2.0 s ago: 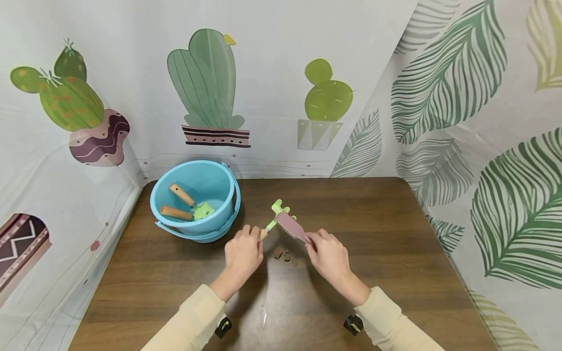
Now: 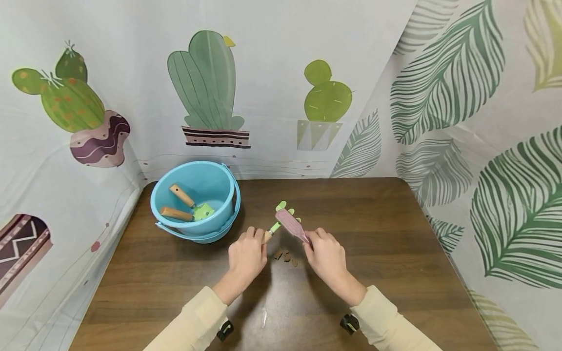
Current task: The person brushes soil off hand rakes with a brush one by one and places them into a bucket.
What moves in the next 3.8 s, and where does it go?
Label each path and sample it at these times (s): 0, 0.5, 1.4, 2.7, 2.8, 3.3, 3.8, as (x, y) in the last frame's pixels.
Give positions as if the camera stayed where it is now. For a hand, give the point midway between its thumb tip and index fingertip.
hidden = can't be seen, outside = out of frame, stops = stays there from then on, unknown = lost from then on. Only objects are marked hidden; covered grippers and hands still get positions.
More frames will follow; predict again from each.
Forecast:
pink scrub brush: (300, 234) (303, 235) (311, 241) (304, 234) (304, 234) (305, 238) (311, 241)
right hand: (307, 239) (310, 242) (319, 247) (310, 240) (310, 240) (311, 243) (319, 247)

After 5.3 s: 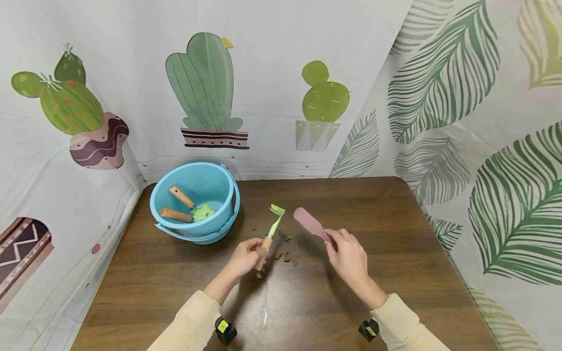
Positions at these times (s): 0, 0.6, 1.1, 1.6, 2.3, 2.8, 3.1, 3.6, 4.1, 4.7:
green hand rake with wooden handle: (271, 235) (277, 240) (278, 241) (283, 246) (280, 246) stops
pink scrub brush: (321, 232) (317, 229) (313, 227) (305, 227) (314, 230) (322, 230) (324, 231) (312, 229) (309, 229) (317, 232)
left hand: (268, 248) (279, 253) (282, 252) (285, 256) (284, 257) (280, 256) stops
right hand: (328, 237) (325, 234) (319, 232) (312, 232) (319, 234) (329, 234) (330, 234) (320, 233) (317, 234) (323, 237)

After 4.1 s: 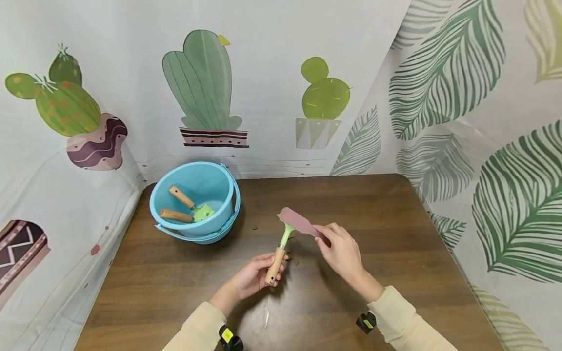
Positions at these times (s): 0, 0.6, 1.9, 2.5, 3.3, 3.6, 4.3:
green hand rake with wooden handle: (282, 247) (278, 248) (264, 244) (258, 237) (257, 230) (252, 227) (237, 212)
pink scrub brush: (310, 228) (317, 232) (334, 233) stops
left hand: (283, 260) (280, 260) (264, 255) (256, 250) (251, 240) (246, 236) (228, 218)
right hand: (318, 234) (324, 237) (341, 238) (343, 239) stops

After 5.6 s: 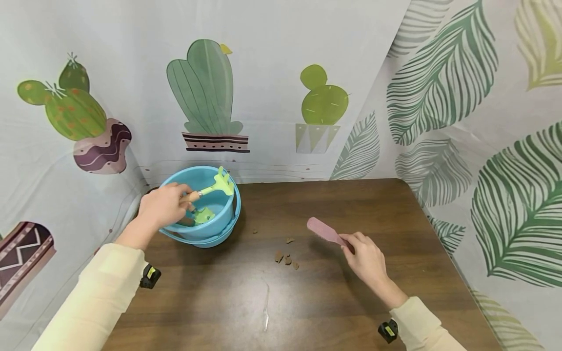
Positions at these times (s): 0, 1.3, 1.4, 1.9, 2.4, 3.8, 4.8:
green hand rake with wooden handle: (202, 192) (194, 201) (194, 203) (196, 209) (194, 215) (183, 212) (183, 212)
left hand: (192, 199) (188, 202) (188, 203) (190, 207) (183, 207) (194, 200) (216, 208)
right hand: (344, 243) (346, 244) (346, 244) (347, 244) (347, 244) (349, 243) (356, 244)

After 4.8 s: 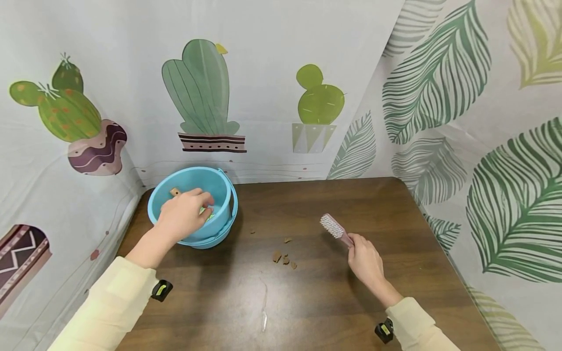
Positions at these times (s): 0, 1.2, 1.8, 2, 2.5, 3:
pink scrub brush: (344, 236) (354, 237) (356, 238) (357, 239) stops
left hand: (213, 209) (222, 220) (227, 220) stops

